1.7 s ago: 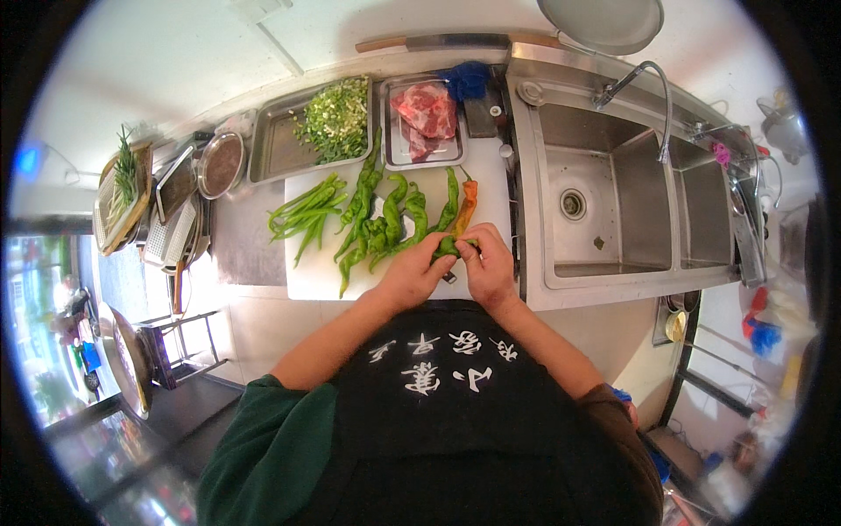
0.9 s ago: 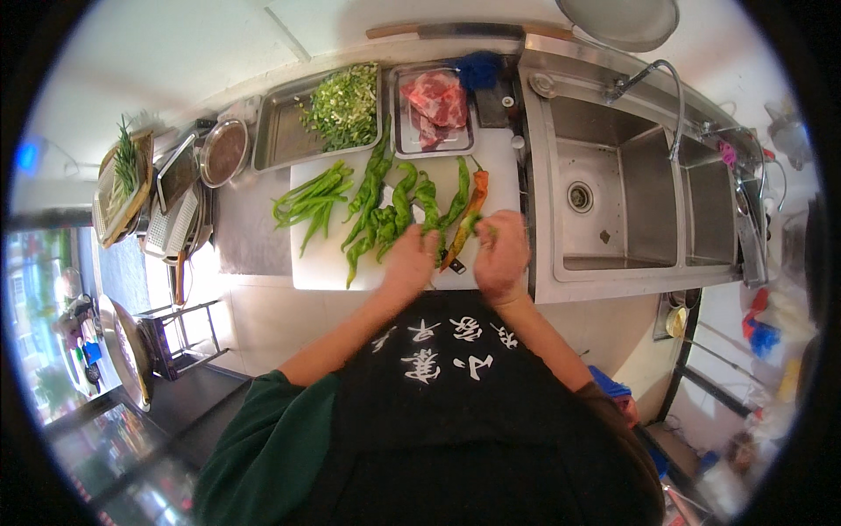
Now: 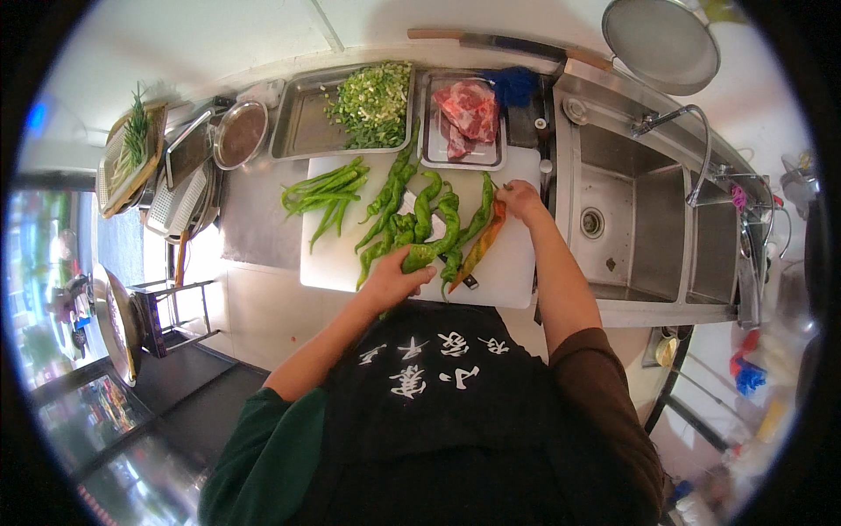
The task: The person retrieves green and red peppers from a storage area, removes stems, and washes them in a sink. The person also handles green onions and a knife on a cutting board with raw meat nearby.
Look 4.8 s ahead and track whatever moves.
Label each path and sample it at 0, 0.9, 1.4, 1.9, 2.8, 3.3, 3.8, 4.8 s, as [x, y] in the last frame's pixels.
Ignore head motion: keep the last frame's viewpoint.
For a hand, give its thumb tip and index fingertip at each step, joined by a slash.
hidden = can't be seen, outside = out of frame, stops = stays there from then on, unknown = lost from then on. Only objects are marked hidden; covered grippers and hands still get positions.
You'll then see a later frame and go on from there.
orange-red pepper: [482, 242] [551, 275] [579, 295] [568, 278] [387, 243] [406, 230] [498, 264] [525, 265]
thick green pepper: [418, 256] [493, 246] [509, 244] [497, 225] [371, 245] [382, 239] [443, 244] [484, 254]
curved green pepper: [481, 213] [481, 213] [481, 213] [481, 213] [479, 221] [480, 224] [491, 232] [458, 298]
bunch of pepper stems: hidden hidden [562, 261] [545, 238] hidden hidden hidden [526, 239]
left hand: [432, 273]/[425, 264] [511, 268]/[508, 261] [531, 262]/[526, 253] [526, 237]/[523, 238] [390, 236]/[392, 232] [405, 231]/[408, 216] [459, 259]/[472, 225] [509, 267]/[507, 255]
right hand: [496, 190]/[502, 195] [517, 256]/[514, 248] [542, 249]/[544, 249] [536, 223]/[542, 221] [455, 269]/[448, 261] [476, 236]/[483, 215] [496, 225]/[487, 212] [515, 236]/[516, 230]

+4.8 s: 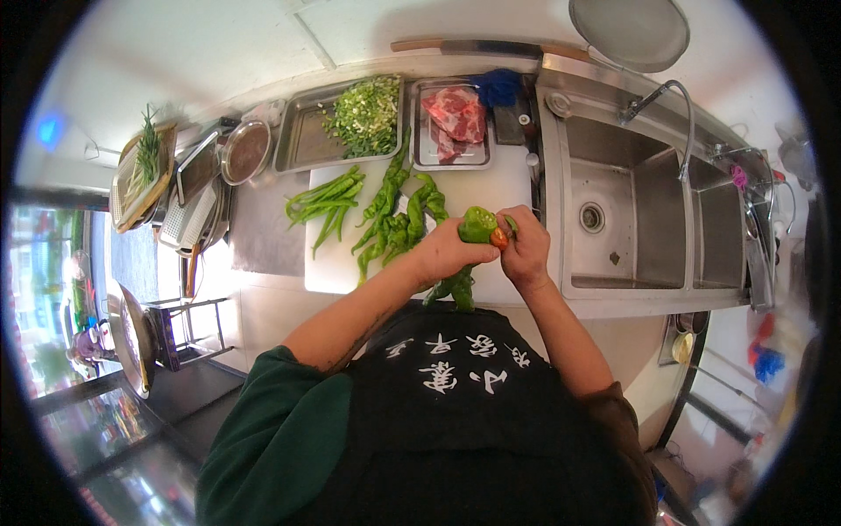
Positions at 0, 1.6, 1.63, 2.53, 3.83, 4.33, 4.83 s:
orange-red pepper: [498, 239] [473, 219] [474, 219] [503, 211] [594, 232] stops
thick green pepper: [472, 243] [481, 275] [482, 275] [521, 200] hidden hidden hidden
curved green pepper: [444, 284] [466, 270] [465, 273] [506, 250] hidden hidden hidden
long hooked green pepper: [439, 215] [439, 215] [439, 215] [439, 215] [439, 215] [456, 243] [449, 238]
twisted green pepper: [417, 210] [417, 210] [417, 210] [417, 210] [417, 210] [391, 206] [412, 211]
bunch of pepper stems: [511, 226] [620, 416] [626, 429] hidden hidden hidden hidden
left hand: [494, 253]/[494, 243] [498, 217]/[503, 214] [498, 216]/[502, 212] [503, 199]/[479, 185] [414, 248]/[406, 232] [378, 206]/[367, 193] [407, 178]/[422, 175]
right hand: [501, 225]/[500, 217] [624, 406]/[620, 402] [629, 417]/[626, 413] [513, 266]/[526, 245] [490, 224]/[501, 204] [465, 225]/[471, 205] [474, 201]/[459, 197]

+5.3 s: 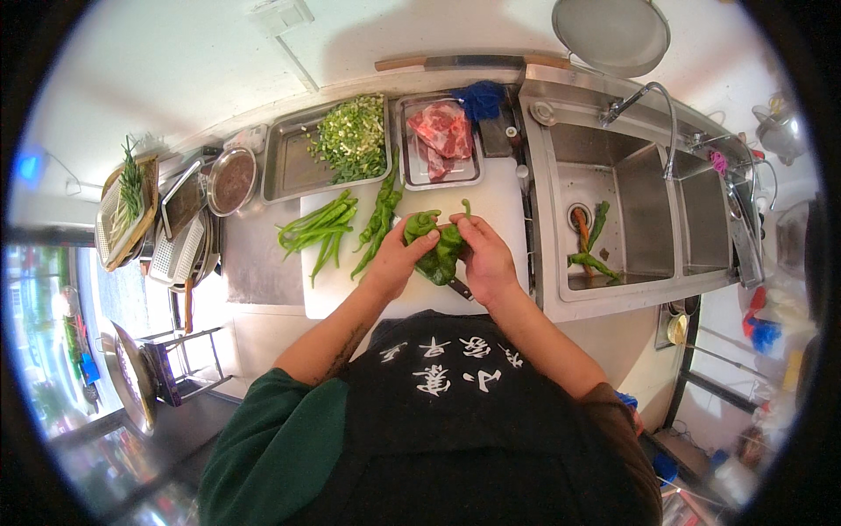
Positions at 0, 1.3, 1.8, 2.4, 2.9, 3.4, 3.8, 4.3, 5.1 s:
long hooked green pepper: [449, 250] [448, 267] [448, 274] [474, 293] [489, 305] [492, 317] [499, 312] [528, 269] [613, 255]
twisted green pepper: [420, 234] [432, 227] [437, 251] [460, 264] [479, 273] [496, 287] [488, 291] [504, 271] [588, 268]
green pepper stem top: hidden hidden hidden hidden hidden [513, 286] [518, 288] [575, 223] [575, 223]
left hand: [434, 232]/[433, 218] [462, 236]/[442, 213] [459, 279]/[456, 234] [476, 260]/[475, 253] [493, 272]/[485, 264] [507, 281]/[509, 283] [504, 271]/[503, 276] [520, 223]/[524, 233] [563, 242]/[556, 242]
right hand: [465, 219]/[454, 218] [476, 210]/[479, 210] [456, 252]/[470, 247] [478, 263]/[489, 269] [499, 272]/[508, 279] [520, 291]/[517, 304] [549, 280]/[540, 297] [569, 282]/[580, 256] [596, 261]/[598, 255]

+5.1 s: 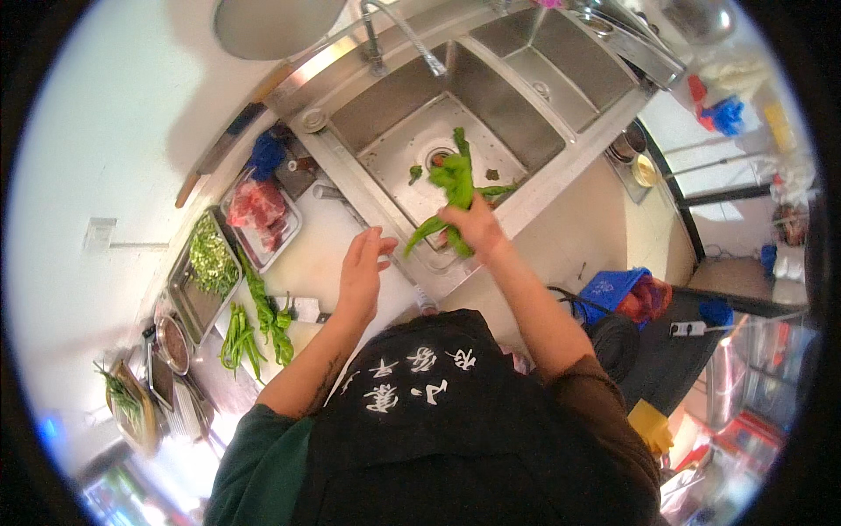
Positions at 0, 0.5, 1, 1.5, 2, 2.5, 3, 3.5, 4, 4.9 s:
long straight green pepper: [255, 285] [255, 285] [255, 285] [255, 285] [261, 290] [257, 293] [263, 289] [307, 263] [310, 262] [302, 264]
yellow-tipped green pepper: [281, 342] [281, 342] [281, 342] [281, 342] [284, 330] [276, 354] [297, 349] [324, 335] [314, 342] [308, 344]
wrinkled green pepper: [282, 320] [282, 320] [282, 320] [282, 320] [285, 313] [265, 321] [277, 309] [303, 299] [304, 305] [289, 310]
green pepper stem top: [415, 172] [415, 172] [415, 172] [465, 215] [520, 266] [570, 319] [672, 312] hidden hidden hidden
left hand: [372, 233]/[381, 230] [306, 340]/[310, 339] [294, 356]/[293, 353] [302, 332]/[265, 316] [290, 323]/[267, 308] [271, 329]/[256, 306] [285, 321]/[268, 297] [317, 309]/[304, 292] [311, 319]/[302, 305] [298, 324]/[298, 304]
right hand: [442, 211]/[447, 201] [445, 205]/[439, 199] [449, 202]/[440, 194] [445, 192]/[451, 190] [468, 190]/[469, 187] [572, 308]/[568, 307] [683, 306]/[688, 309] [547, 246]/[544, 235] [487, 263]/[481, 251] [438, 287]/[432, 277]

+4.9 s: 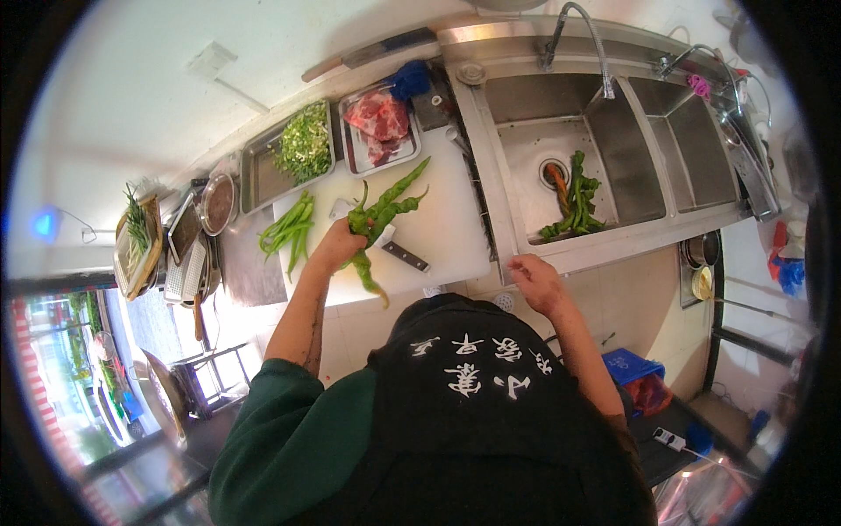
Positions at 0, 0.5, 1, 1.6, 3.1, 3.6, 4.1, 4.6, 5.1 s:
yellow-tipped green pepper: [363, 264] [463, 268] [511, 260] [518, 268] [504, 292] [523, 282] [549, 288] [591, 299] [608, 313]
wrinkled green pepper: [367, 224] [483, 234] [517, 228] [525, 230] [519, 252] [523, 252] [538, 276] [568, 276] [591, 259]
bunch of pepper stems: hidden hidden hidden [560, 226] [574, 216] [530, 243] [522, 265] [543, 271] [602, 296]
left hand: [364, 242]/[372, 225] [453, 259]/[474, 232] [510, 240]/[515, 222] [511, 245]/[511, 227] [516, 255]/[508, 246] [510, 258]/[506, 241] [510, 284]/[510, 267] [530, 276]/[532, 262] [538, 251]/[542, 231]
right hand: [512, 272]/[510, 261] [503, 223]/[495, 218] [521, 228]/[521, 216] [552, 223]/[544, 213] [572, 212]/[569, 213] [519, 249]/[516, 242] [512, 274]/[515, 269] [541, 266]/[540, 266] [611, 284]/[606, 278]

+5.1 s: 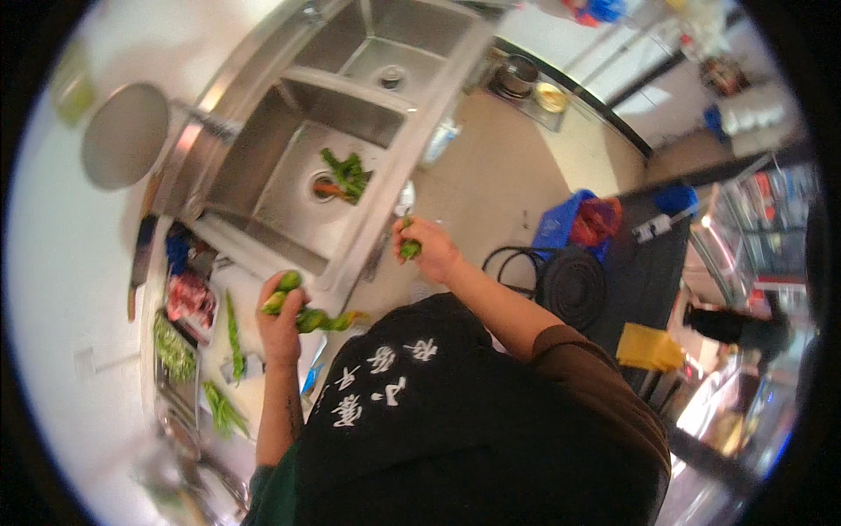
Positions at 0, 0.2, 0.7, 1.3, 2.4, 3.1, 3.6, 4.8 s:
long straight green pepper: [234, 335] [234, 335] [234, 335] [234, 335] [225, 340] [256, 339] [257, 349] [284, 336]
yellow-tipped green pepper: [310, 320] [318, 301] [308, 268] [215, 350] [161, 384] [161, 384] [161, 384] [279, 317]
wrinkled green pepper: [288, 283] [288, 268] [293, 263] [267, 328] [194, 347] [194, 347] [194, 347] [250, 296]
bunch of pepper stems: [409, 246] [533, 221] hidden hidden hidden hidden hidden hidden
left hand: [298, 293]/[291, 274] [285, 273]/[283, 257] [284, 235]/[284, 234] [259, 306]/[254, 297] [252, 350]/[255, 345] [265, 338]/[269, 332] [226, 310]/[238, 314] [269, 311]/[249, 319]
right hand: [405, 230]/[398, 230] [538, 203]/[533, 206] [521, 211]/[518, 207] [309, 320]/[302, 296] [265, 349]/[266, 338] [276, 333]/[273, 329] [275, 281]/[281, 270] [512, 128]/[509, 117]

